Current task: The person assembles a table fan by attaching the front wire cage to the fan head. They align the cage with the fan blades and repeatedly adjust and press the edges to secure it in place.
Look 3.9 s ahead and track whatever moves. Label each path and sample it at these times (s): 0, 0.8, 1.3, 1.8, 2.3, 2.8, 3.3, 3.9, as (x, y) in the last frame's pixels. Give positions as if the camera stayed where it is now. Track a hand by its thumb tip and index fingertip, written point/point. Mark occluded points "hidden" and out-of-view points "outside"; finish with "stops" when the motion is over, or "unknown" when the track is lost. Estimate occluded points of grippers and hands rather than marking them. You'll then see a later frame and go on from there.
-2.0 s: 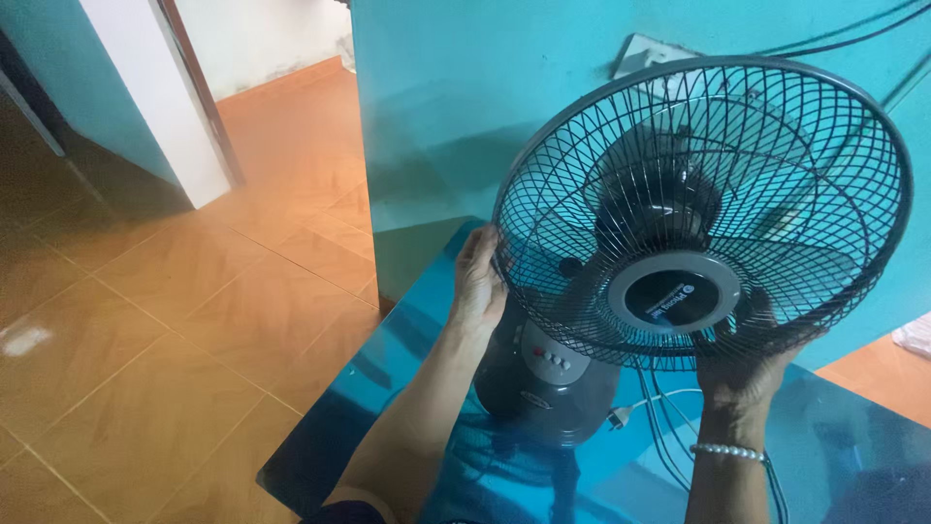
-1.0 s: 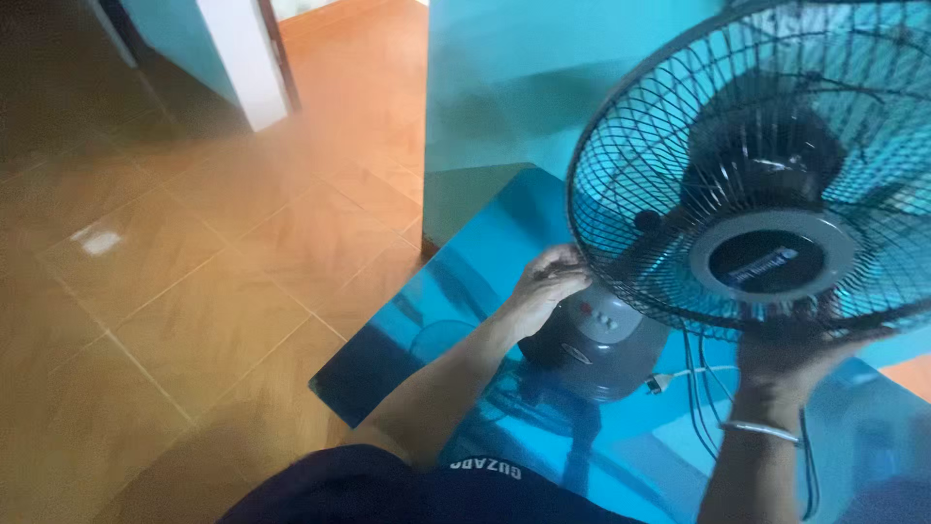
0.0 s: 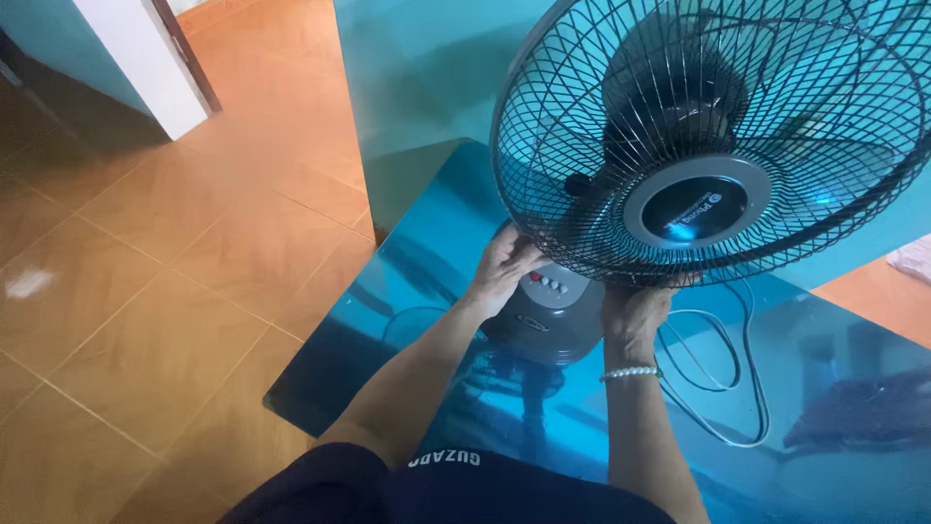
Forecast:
round black wire front fan cage: (710, 146) (647, 142) (663, 142) (666, 143) (663, 165) (694, 152) (715, 164) (706, 162)
left hand: (542, 241)/(547, 221) (579, 282)/(582, 266) (583, 270)/(585, 263) (589, 270)/(596, 258) (578, 286)/(579, 259) (475, 167)/(476, 146) (566, 23)/(560, 25) (569, 25)/(569, 36)
right hand: (697, 270)/(659, 236) (738, 265)/(719, 247) (675, 255)/(675, 258) (730, 260)/(706, 231) (686, 274)/(702, 258) (792, 290)/(768, 268) outside outside

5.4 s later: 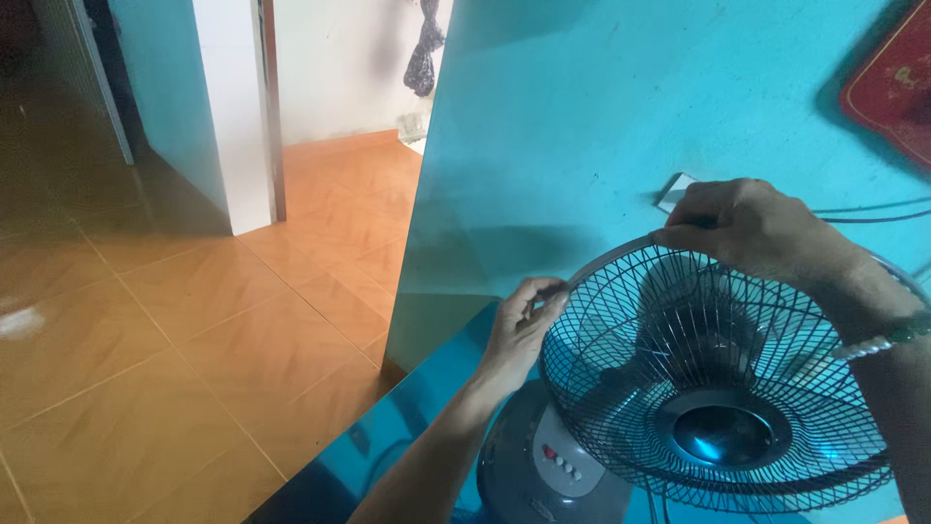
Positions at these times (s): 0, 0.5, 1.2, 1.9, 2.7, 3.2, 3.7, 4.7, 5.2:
round black wire front fan cage: (722, 387) (724, 397) (723, 385) (749, 406) (727, 384) (724, 386) (716, 369) (715, 361) (704, 353)
left hand: (564, 300)/(571, 290) (566, 310)/(573, 298) (615, 392)/(555, 273) (748, 306)/(715, 232) outside/(921, 326) (919, 334)/(925, 336) (912, 319)/(910, 322) outside outside
right hand: (659, 240)/(675, 238) (685, 255)/(699, 222) (810, 374)/(816, 360) outside/(911, 429) outside/(903, 395) outside/(903, 401) outside/(896, 403) (915, 514)/(817, 443) (908, 511)/(809, 439)

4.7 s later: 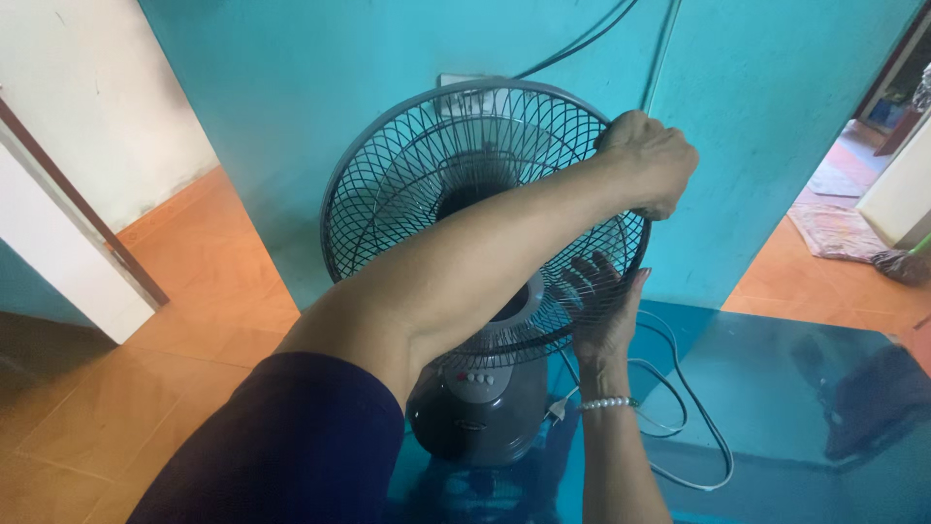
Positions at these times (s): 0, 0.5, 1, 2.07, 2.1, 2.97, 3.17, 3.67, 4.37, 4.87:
round black wire front fan cage: (487, 240) (482, 238) (499, 238) (516, 228) (517, 224) (511, 231) (495, 247) (477, 252) (475, 253) (469, 236)
left hand: (633, 193)/(642, 189) (639, 192)/(651, 179) (722, 220)/(707, 192) (436, 342)/(431, 319) (436, 343)/(432, 321) (359, 318)/(375, 307) (357, 316)/(371, 304) (367, 280)/(375, 270) (363, 281)/(374, 272) (354, 312)/(386, 293)
right hand: (652, 273)/(595, 258) (649, 273)/(592, 258) (593, 319)/(551, 294) (527, 326)/(500, 305) (527, 329)/(501, 305) (470, 369)/(464, 358) (442, 407)/(434, 396) (303, 241)/(326, 217) (328, 250)/(352, 222) (311, 227)/(307, 193)

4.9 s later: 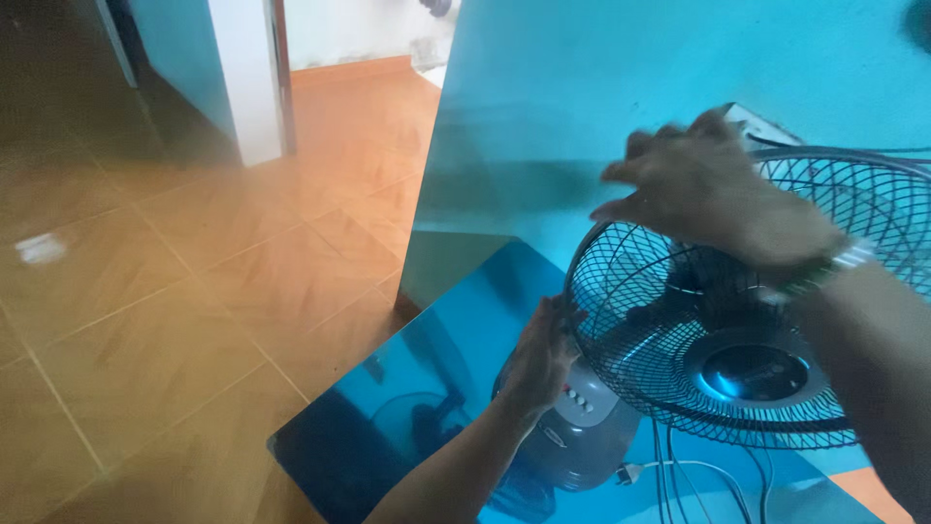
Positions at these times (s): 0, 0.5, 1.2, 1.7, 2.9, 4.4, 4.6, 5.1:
round black wire front fan cage: (759, 317) (758, 330) (766, 337) (762, 330) (790, 350) (767, 336) (760, 339) (749, 327)
left hand: (546, 300)/(574, 295) (626, 349)/(565, 259) (641, 358)/(570, 266) (632, 307)/(572, 209) outside/(881, 209) outside outside outside
right hand: (610, 214)/(621, 176) outside/(924, 336) outside/(886, 357) outside/(927, 364) outside outside/(918, 361) outside/(916, 365) outside/(856, 381)

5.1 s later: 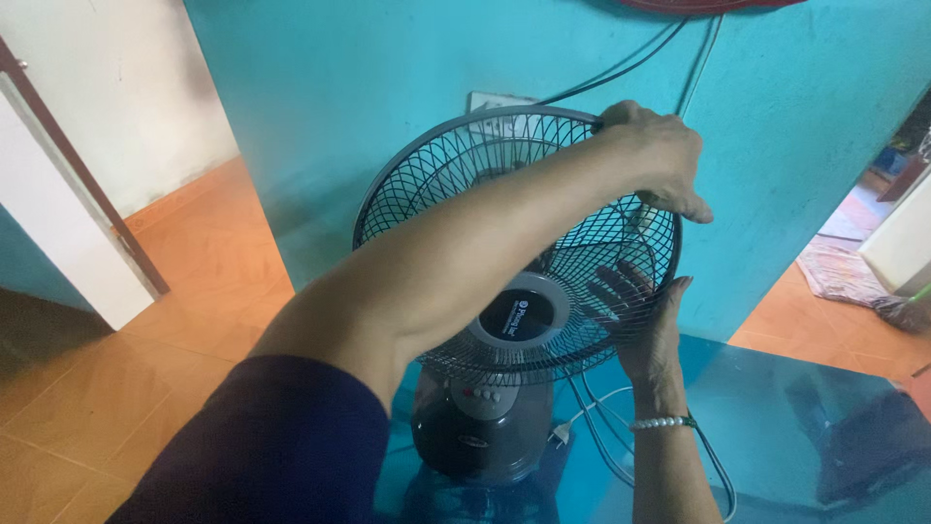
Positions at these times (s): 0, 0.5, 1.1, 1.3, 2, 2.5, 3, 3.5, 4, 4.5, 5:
left hand: (692, 222)/(644, 181) (652, 207)/(651, 187) (671, 242)/(679, 206) (662, 232)/(670, 210) (683, 254)/(683, 212) (583, 113)/(529, 122) (561, 110)/(507, 138) (541, 126)/(488, 152) (473, 123)/(480, 112) (476, 124)/(463, 165) (402, 158)/(431, 169)
right hand: (693, 280)/(620, 266) (691, 284)/(619, 276) (664, 315)/(595, 284) (661, 317)/(595, 286) (661, 316)/(600, 287) (664, 153)/(650, 142) (604, 131)/(600, 149) (588, 145)/(593, 134) (505, 109)/(527, 115) (513, 110)/(526, 115) (405, 137)/(426, 131)

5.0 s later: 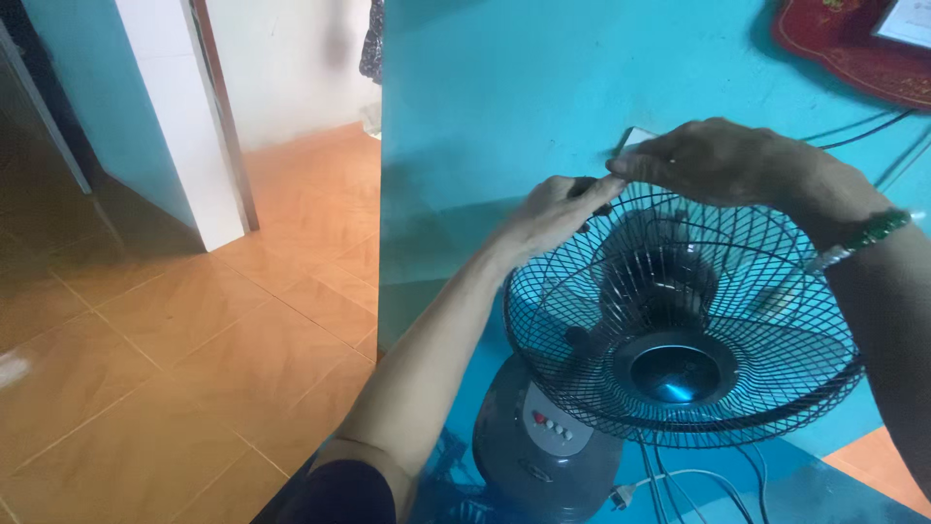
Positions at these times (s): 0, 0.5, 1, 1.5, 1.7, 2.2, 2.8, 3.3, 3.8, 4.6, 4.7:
round black wire front fan cage: (681, 332) (677, 324) (671, 340) (655, 320) (659, 314) (653, 301) (652, 297) (654, 293) (637, 310) (671, 313) (674, 311)
left hand: (619, 181)/(622, 196) (616, 178)/(611, 205) (513, 255)/(545, 248) (496, 262)/(535, 255) (493, 268)/(530, 257) (508, 345)/(518, 337) (511, 342)/(520, 334) (531, 371)/(533, 346) (538, 387)/(543, 370) (554, 402)/(557, 383) (556, 400)/(556, 375)
right hand: (627, 160)/(633, 158) (620, 166)/(644, 176) (562, 224)/(558, 208) (521, 239)/(551, 219) (529, 230)/(559, 213) (484, 301)/(497, 280) (488, 308)/(496, 295) (425, 352)/(438, 338) (662, 431)/(624, 397) (676, 416)/(639, 379) (677, 420)/(639, 380)

